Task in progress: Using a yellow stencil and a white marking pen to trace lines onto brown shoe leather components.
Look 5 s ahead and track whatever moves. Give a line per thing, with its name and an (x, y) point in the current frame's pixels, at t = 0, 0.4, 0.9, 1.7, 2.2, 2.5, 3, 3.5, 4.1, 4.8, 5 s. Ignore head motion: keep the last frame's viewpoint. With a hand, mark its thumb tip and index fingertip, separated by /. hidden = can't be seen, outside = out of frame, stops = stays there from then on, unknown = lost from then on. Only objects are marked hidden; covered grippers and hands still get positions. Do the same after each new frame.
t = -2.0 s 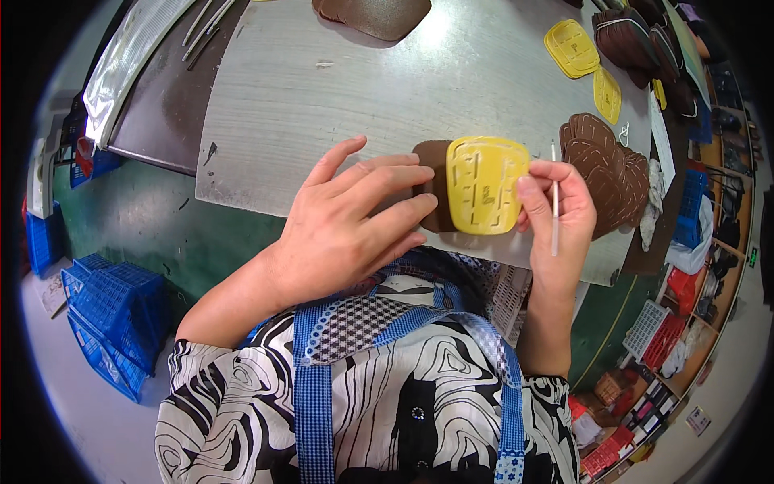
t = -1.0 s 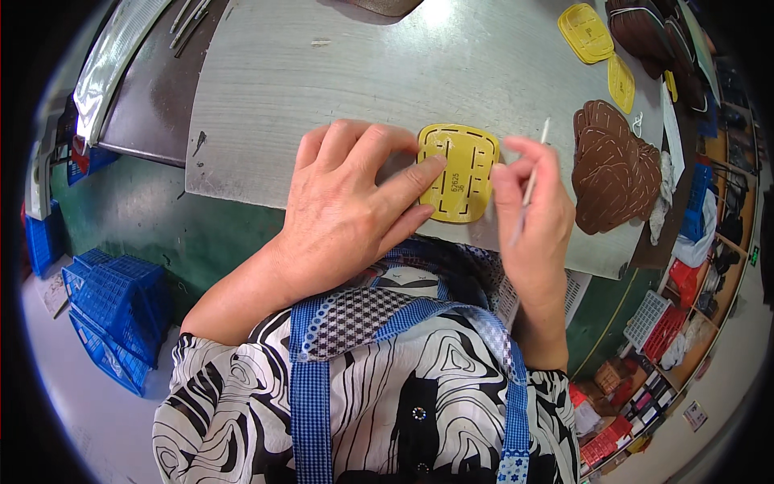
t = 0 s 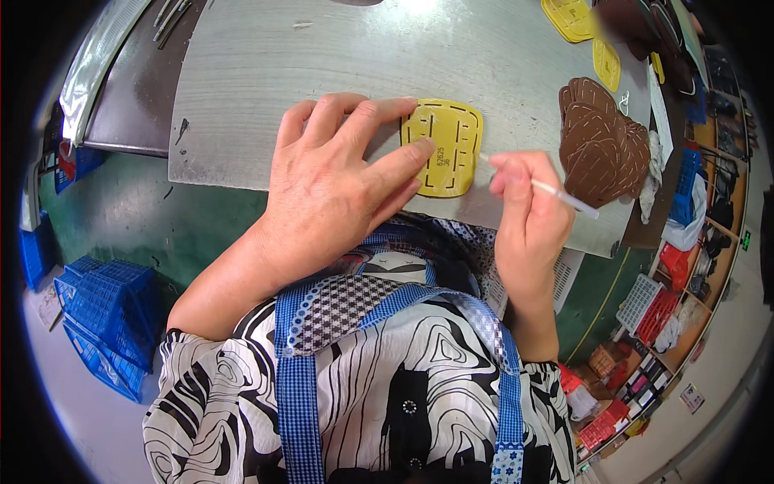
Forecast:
yellow slotted stencil: (441, 148) (439, 149) (445, 145) (445, 146) (444, 146) (441, 148) (442, 145) (563, 144) (474, 163) (458, 149) (458, 148)
white marking pen: (539, 185) (504, 136) (521, 183) (534, 146) (548, 170) (532, 169) (523, 213) (596, 205) (554, 182) (540, 160) (551, 138)
brown leather piece: hidden hidden hidden hidden hidden hidden hidden (530, 137) (589, 157) stops
brown leather piece: hidden hidden hidden hidden hidden hidden hidden outside (446, 114) hidden hidden
left hand: (399, 178)/(421, 149) (409, 179)/(414, 129) (408, 179)/(409, 129) (405, 176)/(440, 138) (401, 179)/(436, 138) (401, 180)/(435, 139) (403, 175)/(437, 134) (384, 55)/outside (414, 192)/(440, 150) (420, 183)/(442, 133) (418, 180)/(441, 145)
right hand: (518, 155)/(500, 156) (451, 115)/(452, 119) (461, 168)/(454, 170) (496, 122)/(482, 126) (511, 141)/(496, 139) (493, 142)/(486, 142) (483, 188)/(476, 180) (576, 154)/(588, 155) (509, 147)/(523, 133) (520, 126)/(533, 105) (513, 112)/(493, 112)

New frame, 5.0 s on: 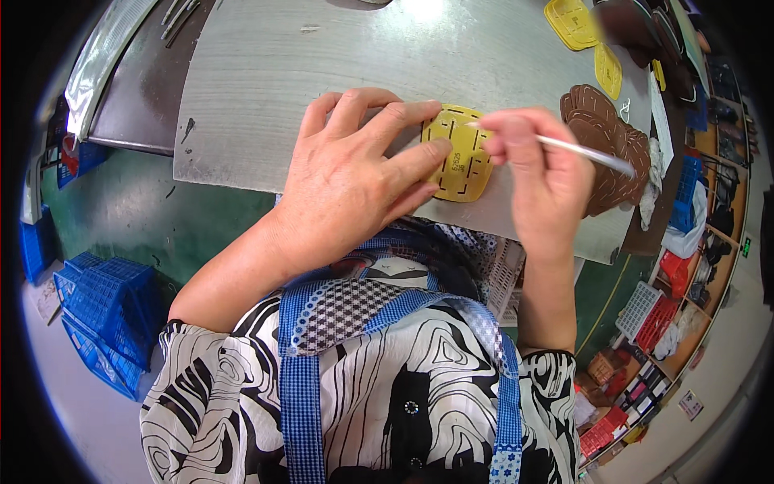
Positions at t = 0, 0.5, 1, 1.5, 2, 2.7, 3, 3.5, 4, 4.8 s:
yellow slotted stencil: (458, 152) (459, 152) (454, 152) (459, 152) (460, 150) (458, 151) (457, 152) (460, 158) (606, 181) (458, 154)
white marking pen: (550, 143) (551, 160) (522, 140) (541, 169) (526, 221) (559, 190) (542, 178) (546, 184) (631, 248) (529, 175)
left hand: (419, 184)/(442, 150) (416, 180)/(442, 151) (426, 179)/(428, 132) (423, 180)/(427, 132) (416, 179)/(430, 131) (415, 177)/(453, 144) (414, 178)/(452, 145) (419, 167)/(469, 98) (399, 207)/(435, 129) (417, 189)/(438, 140)
right hand: (513, 117)/(493, 117) (523, 131)/(510, 140) (474, 116)/(467, 125) (491, 142)/(482, 150) (478, 198)/(470, 202) (518, 162)/(499, 167) (512, 146)/(502, 153) (525, 148)/(529, 126) (633, 202)/(628, 193) (493, 133)/(504, 128)

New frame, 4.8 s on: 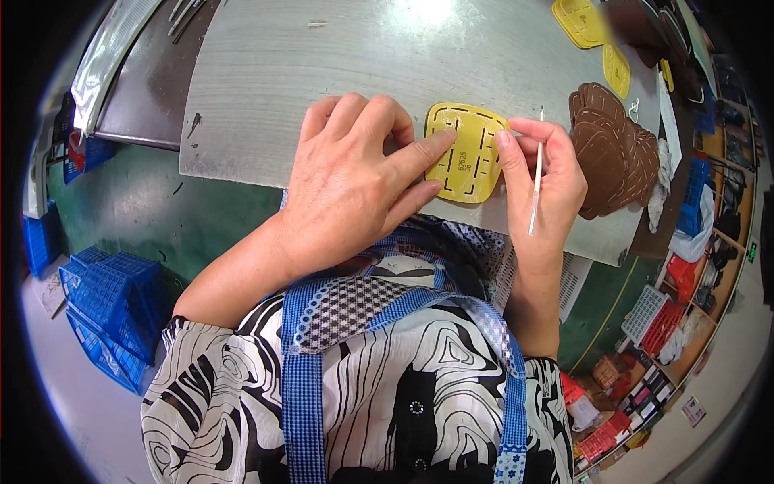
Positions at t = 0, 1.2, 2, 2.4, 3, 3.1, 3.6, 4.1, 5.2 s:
yellow slotted stencil: (466, 152) (466, 151) (461, 154) (465, 152) (463, 151) (464, 153) (460, 147) (606, 162) (469, 156)
white marking pen: (537, 174) (570, 175) (531, 144) (538, 216) (542, 223) (563, 194) (539, 224) (625, 217) (530, 174)
left hand: (425, 188)/(446, 139) (423, 178)/(448, 151) (426, 182)/(433, 132) (422, 183)/(437, 131) (418, 179)/(462, 148) (419, 182)/(463, 151) (417, 172)/(464, 137) (352, 38)/outside (426, 189)/(451, 144)
right hand: (501, 132)/(512, 127) (537, 144)/(516, 148) (485, 125)/(482, 131) (476, 195)/(472, 199) (493, 200)/(483, 202) (529, 166)/(511, 163) (492, 206)/(485, 202) (620, 172)/(622, 176) (499, 140)/(520, 128)

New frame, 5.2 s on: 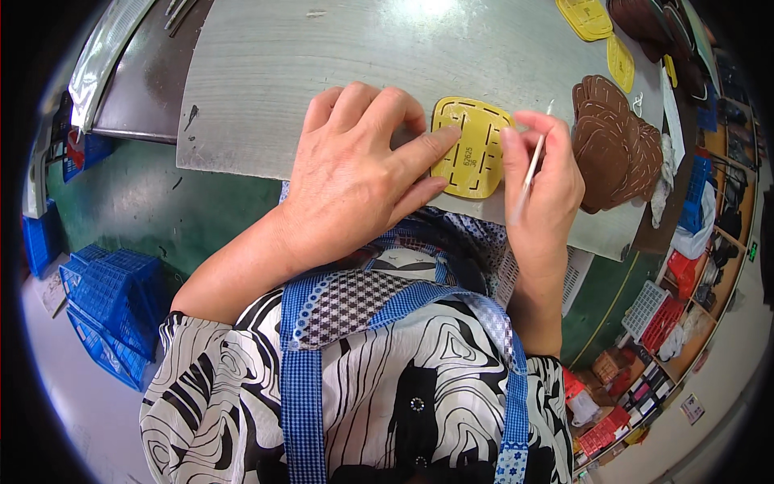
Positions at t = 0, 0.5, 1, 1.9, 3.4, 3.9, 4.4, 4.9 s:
yellow slotted stencil: (470, 148) (470, 148) (470, 146) (467, 148) (465, 148) (497, 155) (591, 150) (453, 150)
white marking pen: (532, 166) (528, 101) (575, 185) (542, 143) (537, 223) (550, 191) (629, 204) (533, 150)
brown leather piece: hidden hidden hidden hidden hidden (477, 187) (603, 175) (603, 175)
brown leather piece: hidden hidden hidden hidden hidden outside (418, 71) (412, 115)
left hand: (427, 181)/(452, 136) (424, 177)/(454, 148) (424, 175)/(450, 142) (430, 178)/(440, 123) (418, 176)/(461, 140) (418, 141)/(471, 71) (398, 167)/(429, 101) (403, 177)/(421, 145)
right hand: (501, 132)/(522, 120) (494, 85)/(483, 94) (552, 159)/(525, 154) (496, 119)/(486, 126) (501, 188)/(497, 193) (516, 152)/(541, 147) (622, 172)/(619, 161) (490, 116)/(490, 112)

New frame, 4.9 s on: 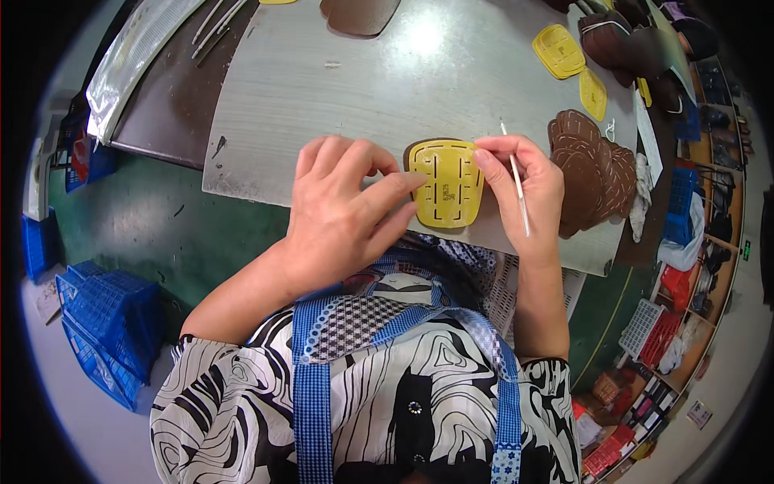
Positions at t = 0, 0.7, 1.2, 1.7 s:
white marking pen: (516, 179) (532, 160) (507, 143) (493, 159)
right hand: (478, 152)/(478, 148) (498, 130)/(502, 113) (473, 133)/(467, 142) (446, 148)/(449, 152)

